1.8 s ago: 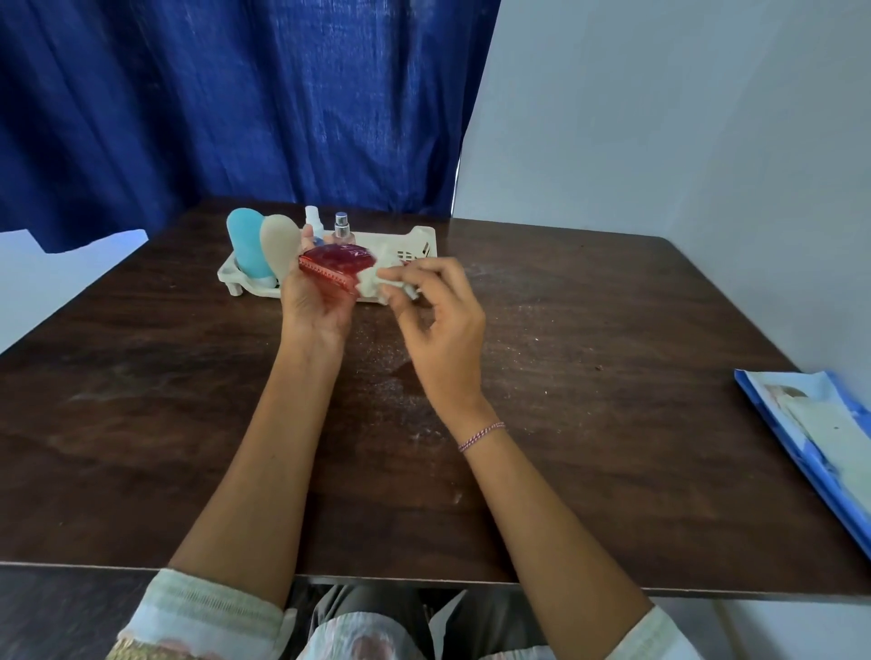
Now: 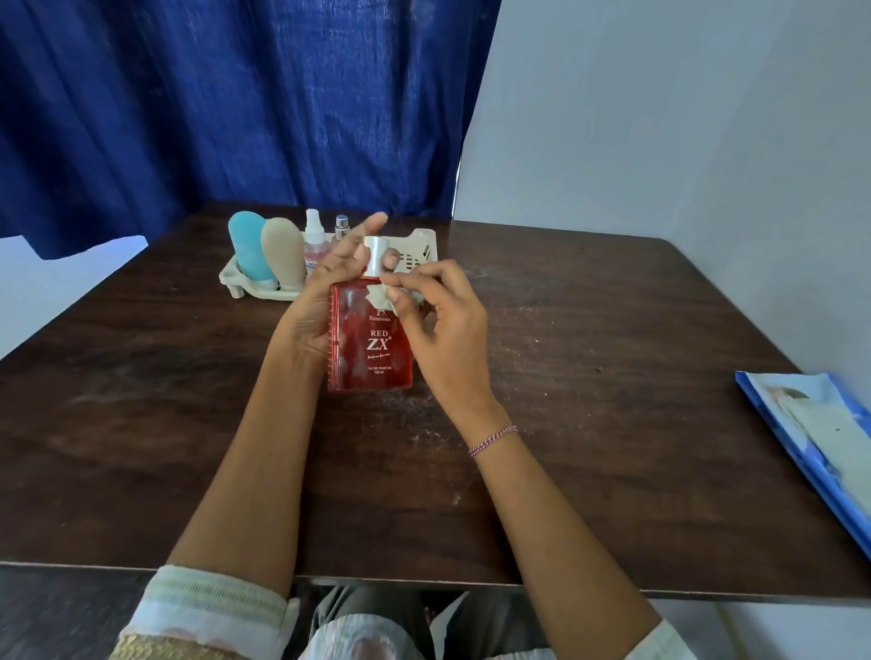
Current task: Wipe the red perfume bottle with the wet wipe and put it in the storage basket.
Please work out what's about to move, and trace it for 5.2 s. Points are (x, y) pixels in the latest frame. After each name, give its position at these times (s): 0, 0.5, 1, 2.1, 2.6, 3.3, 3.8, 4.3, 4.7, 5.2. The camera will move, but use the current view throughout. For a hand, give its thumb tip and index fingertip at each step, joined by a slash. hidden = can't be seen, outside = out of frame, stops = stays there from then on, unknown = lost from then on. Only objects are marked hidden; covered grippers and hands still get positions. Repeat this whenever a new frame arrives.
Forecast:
red perfume bottle: hidden hidden (385, 299) (372, 299) (354, 302) (353, 294) stops
crumpled white wet wipe: (382, 295) (359, 323) (390, 332) (395, 347) (393, 345) (398, 334) (399, 334) (414, 364) (410, 377) (410, 377)
right hand: (395, 288)/(392, 273) (363, 326)/(355, 308) (387, 334)/(382, 319) (393, 350)/(391, 339) (392, 347)/(389, 337) (399, 339)/(398, 324) (399, 334)/(397, 317) (417, 345)/(410, 336) (421, 336)/(411, 326) (391, 308)/(380, 292)

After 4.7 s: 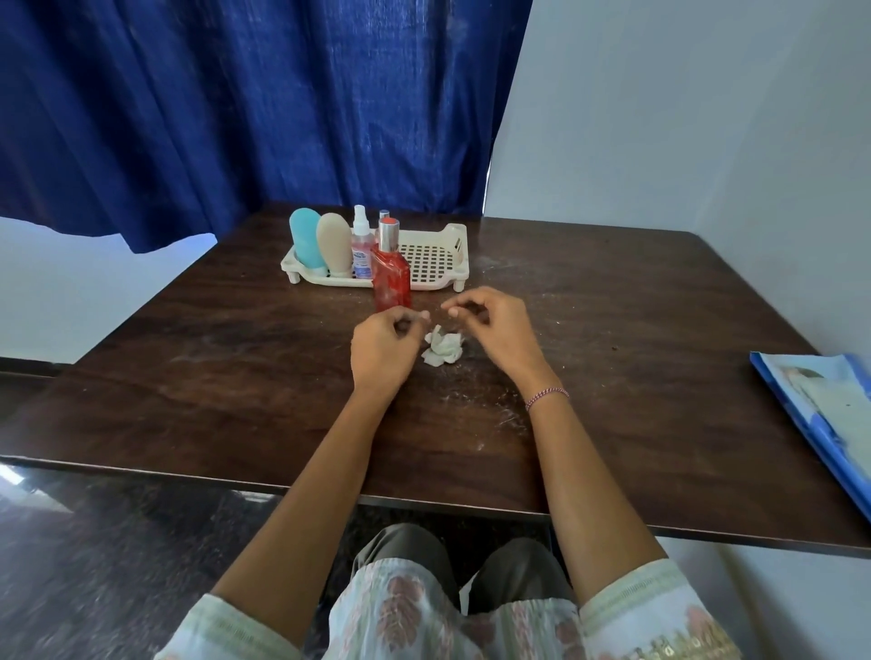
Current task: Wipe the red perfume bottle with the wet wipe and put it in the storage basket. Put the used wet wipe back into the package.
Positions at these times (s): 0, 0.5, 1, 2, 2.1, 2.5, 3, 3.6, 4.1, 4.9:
red perfume bottle: (391, 276) (395, 275) (387, 275) (428, 254) (429, 244) (430, 231) (429, 245) (426, 247) stops
left hand: (425, 311)/(425, 318) (412, 290)/(393, 272) (398, 296)/(368, 266) (409, 264)/(389, 234) (405, 253)/(389, 224) (402, 260)/(395, 221) (402, 267)/(396, 235) (402, 265)/(393, 240) (400, 261)/(399, 237) (443, 319)/(428, 325)
right hand: (452, 311)/(443, 303) (426, 288)/(417, 275) (415, 296)/(403, 279) (427, 270)/(453, 238) (429, 260)/(453, 230) (436, 248)/(451, 224) (432, 260)/(451, 233) (429, 261)/(449, 233) (436, 241)/(455, 228) (448, 333)/(452, 332)

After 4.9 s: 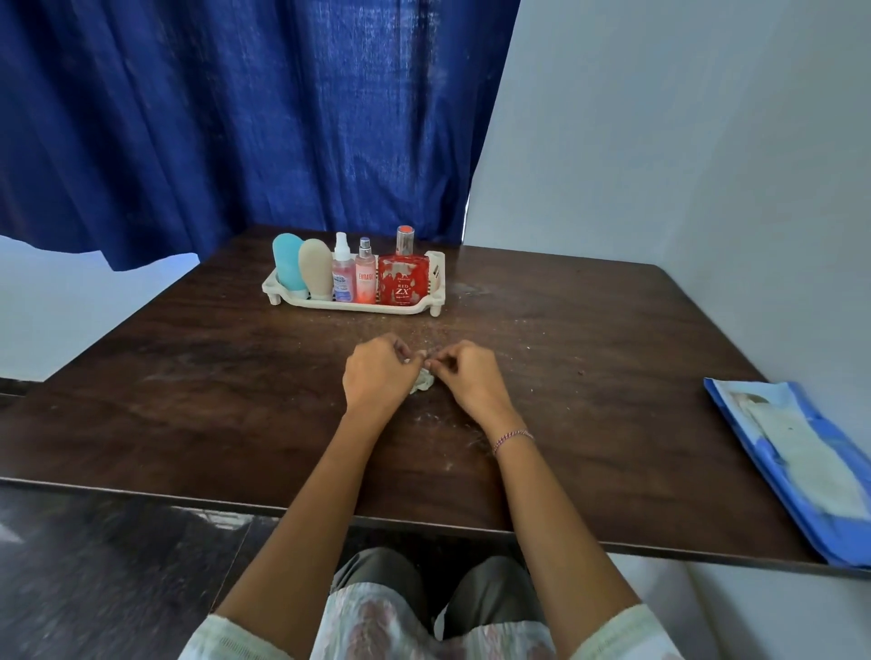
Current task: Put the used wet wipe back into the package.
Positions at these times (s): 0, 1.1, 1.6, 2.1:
crumpled white wet wipe: (423, 377) (642, 404) (731, 448) (722, 452)
left hand: (422, 348)/(406, 354) (644, 401)/(644, 392) (727, 451)/(729, 438) (715, 448)/(720, 437)
right hand: (426, 362)/(430, 361) (661, 397)/(655, 379) (757, 431)/(747, 412) (749, 432)/(743, 424)

